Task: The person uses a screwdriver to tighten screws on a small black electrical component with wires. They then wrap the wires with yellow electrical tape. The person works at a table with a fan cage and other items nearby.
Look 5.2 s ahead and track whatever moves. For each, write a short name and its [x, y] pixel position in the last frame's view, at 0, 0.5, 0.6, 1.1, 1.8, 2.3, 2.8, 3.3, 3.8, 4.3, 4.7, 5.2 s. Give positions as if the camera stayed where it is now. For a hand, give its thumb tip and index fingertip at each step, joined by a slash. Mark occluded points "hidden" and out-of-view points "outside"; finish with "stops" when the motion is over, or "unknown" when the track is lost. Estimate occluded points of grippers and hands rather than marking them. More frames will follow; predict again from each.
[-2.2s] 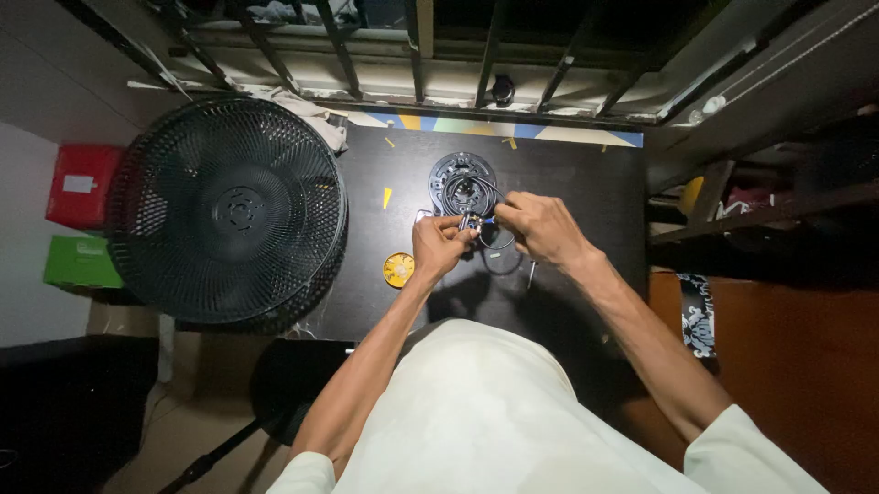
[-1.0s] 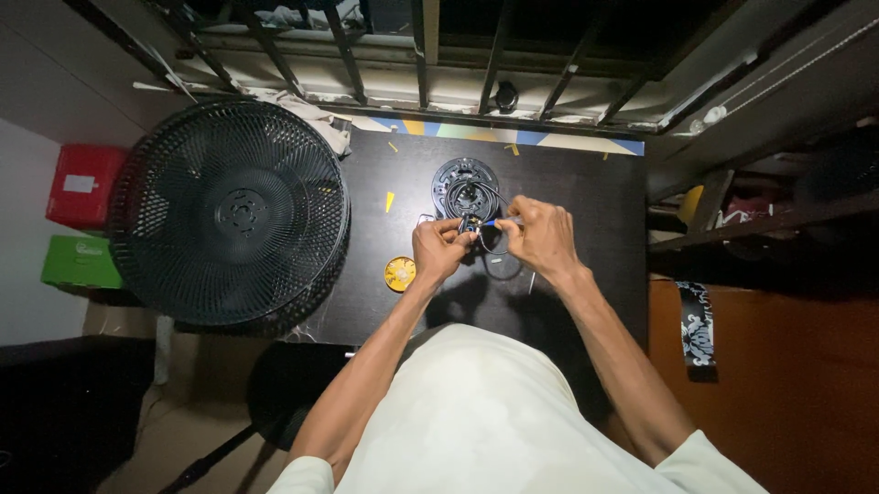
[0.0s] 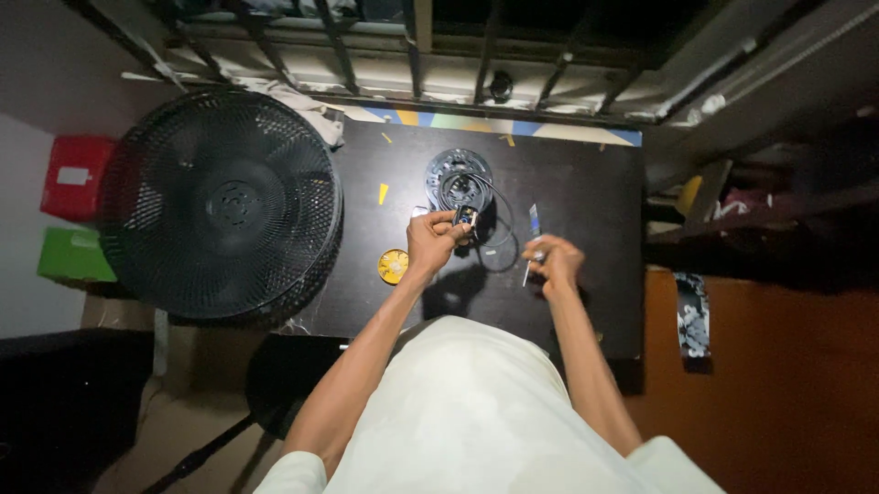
small blue screwdriver: [534, 224] [515, 250] stops
black-handled screwdriver: [527, 270] [527, 270] [535, 256] [537, 219] [476, 187] [480, 192] [476, 210] [481, 221] [484, 220] [477, 216] [471, 215] [472, 211]
right hand: [539, 245]/[537, 239] [536, 256]/[540, 260] [529, 252]/[538, 264] [552, 225]/[552, 222] [518, 218]/[521, 209] [509, 218]/[523, 207] [512, 207]/[521, 209] [508, 216]/[507, 205] [500, 203]/[520, 186] [508, 217]/[522, 172] [512, 212]/[531, 177] [512, 210]/[532, 178]

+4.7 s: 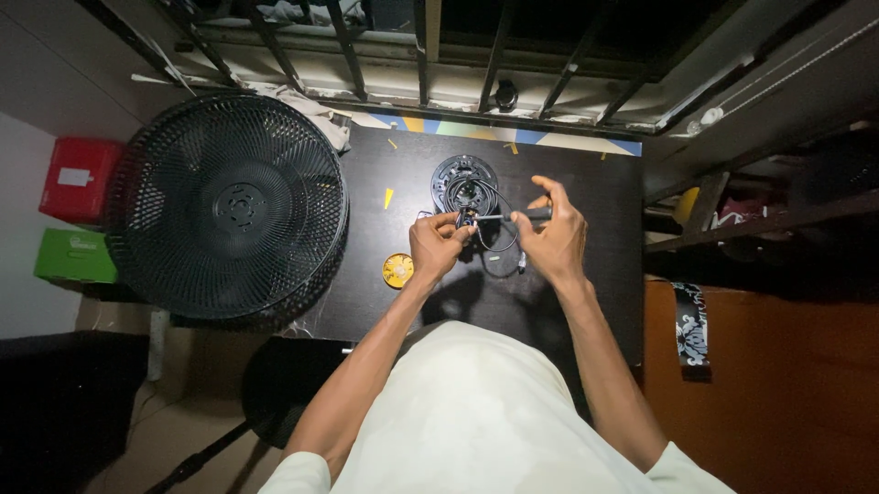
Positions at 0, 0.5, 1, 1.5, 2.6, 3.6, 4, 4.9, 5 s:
black-handled screwdriver: [515, 215] [516, 214] [516, 214] [515, 215] [518, 211] [491, 253] [495, 251] [492, 261] [492, 261]
left hand: [472, 228]/[463, 217] [472, 227]/[464, 217] [473, 228]/[466, 217] [475, 229]/[468, 219] [471, 227]/[467, 214] [462, 214]/[463, 204] [460, 214]/[460, 205] [456, 221]/[466, 223] [458, 223]/[466, 223]
right hand: [516, 216]/[536, 182] [517, 214]/[537, 183] [517, 216]/[539, 177] [513, 219]/[539, 179] [518, 210]/[528, 200] [470, 233]/[468, 235] [476, 224]/[470, 237] [481, 224]/[484, 239] [482, 225]/[482, 238]

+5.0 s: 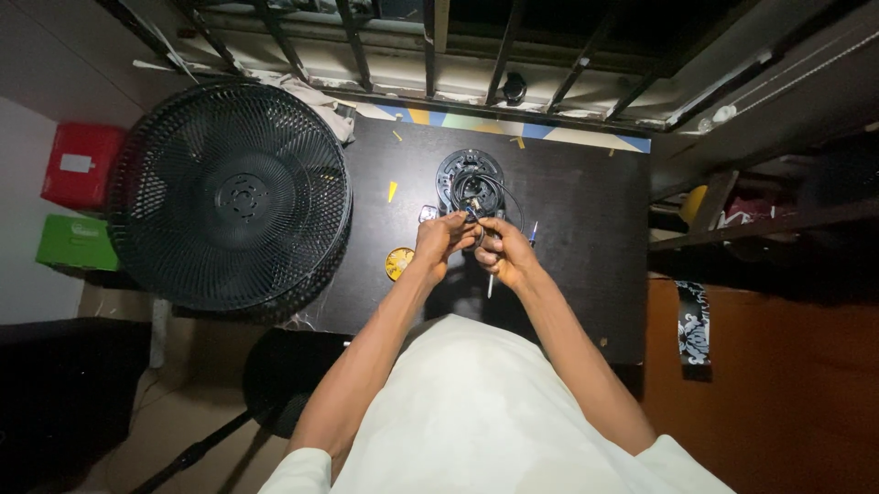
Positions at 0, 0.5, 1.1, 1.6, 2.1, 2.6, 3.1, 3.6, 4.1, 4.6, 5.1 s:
black-handled screwdriver: [494, 255] [497, 255] [498, 255] [499, 255] [500, 236] [512, 228] [517, 228] [503, 230] [516, 241] [496, 251] [498, 245]
left hand: [460, 216]/[469, 217] [465, 217]/[472, 219] [468, 217]/[471, 215] [468, 217]/[471, 216] [469, 214]/[472, 216] [477, 225]/[478, 211] [482, 230]/[484, 216] [482, 233]/[484, 215] [469, 218]/[458, 202] [467, 218]/[463, 200] [454, 202]/[467, 208]
right hand: [485, 219]/[484, 231] [488, 221]/[487, 233] [490, 221]/[492, 233] [488, 220]/[491, 233] [475, 225]/[473, 234] [492, 221]/[494, 204] [492, 217]/[491, 215] [498, 229]/[498, 215] [496, 227]/[490, 224] [468, 235]/[469, 235] [472, 227]/[470, 230]

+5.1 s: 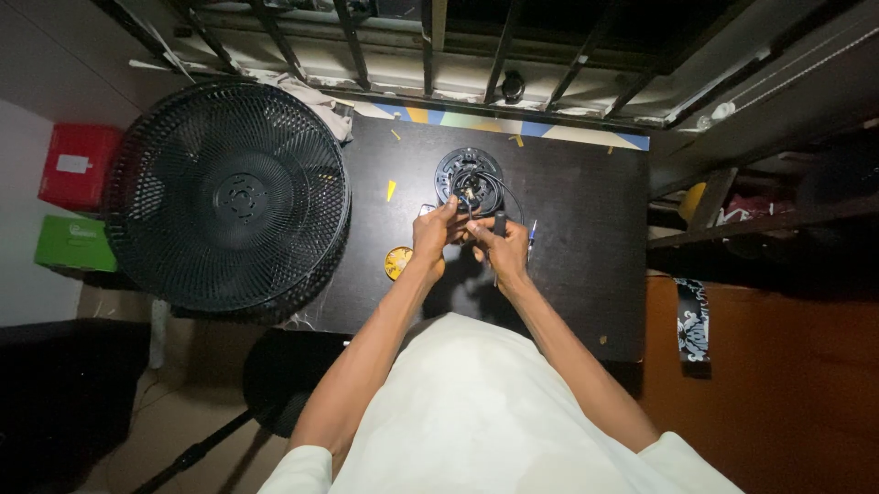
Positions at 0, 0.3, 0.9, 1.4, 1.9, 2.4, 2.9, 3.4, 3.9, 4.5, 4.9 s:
left hand: [453, 200]/[466, 206] [453, 205]/[460, 206] [458, 205]/[463, 201] [463, 209]/[465, 204] stops

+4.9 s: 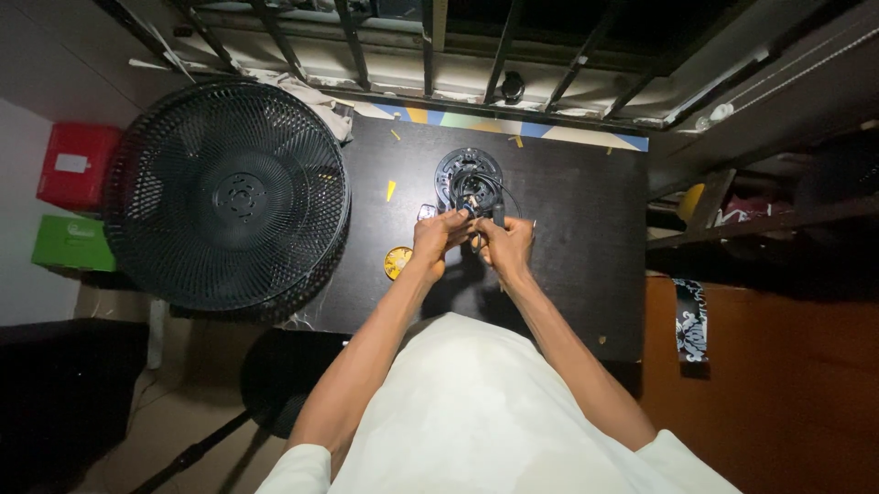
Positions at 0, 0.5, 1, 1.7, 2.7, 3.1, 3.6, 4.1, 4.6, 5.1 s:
black-handled screwdriver: [500, 240] [498, 241] [498, 244] [499, 242] [499, 246] [499, 246] [499, 246] [496, 246] [494, 246] [521, 219]
right hand: [480, 219]/[475, 230] [480, 216]/[475, 229] [481, 217]/[481, 231] [481, 216]/[482, 234] [483, 217]/[479, 231] [485, 218]/[480, 232] [485, 218]/[481, 230] [481, 217]/[476, 232] [473, 222]/[471, 236] [543, 195]/[517, 213]

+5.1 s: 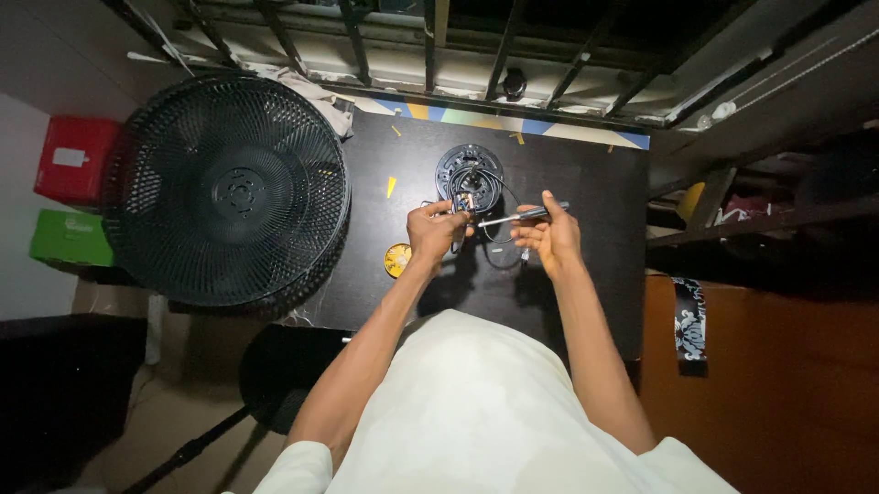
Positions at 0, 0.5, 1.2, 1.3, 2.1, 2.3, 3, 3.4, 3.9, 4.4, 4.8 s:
black-handled screwdriver: [525, 215] [526, 206] [527, 206] [527, 206] [518, 205] [516, 205] [514, 204] [518, 203] [518, 199] stops
right hand: [547, 192]/[521, 210] [524, 199]/[522, 194] [524, 198]/[521, 194] [523, 199]/[521, 194] [513, 198]/[534, 192] [522, 188]/[532, 191] [518, 196]/[536, 182] [520, 205]/[542, 162] [517, 204]/[545, 163] [519, 201]/[543, 171] [513, 198]/[521, 183]

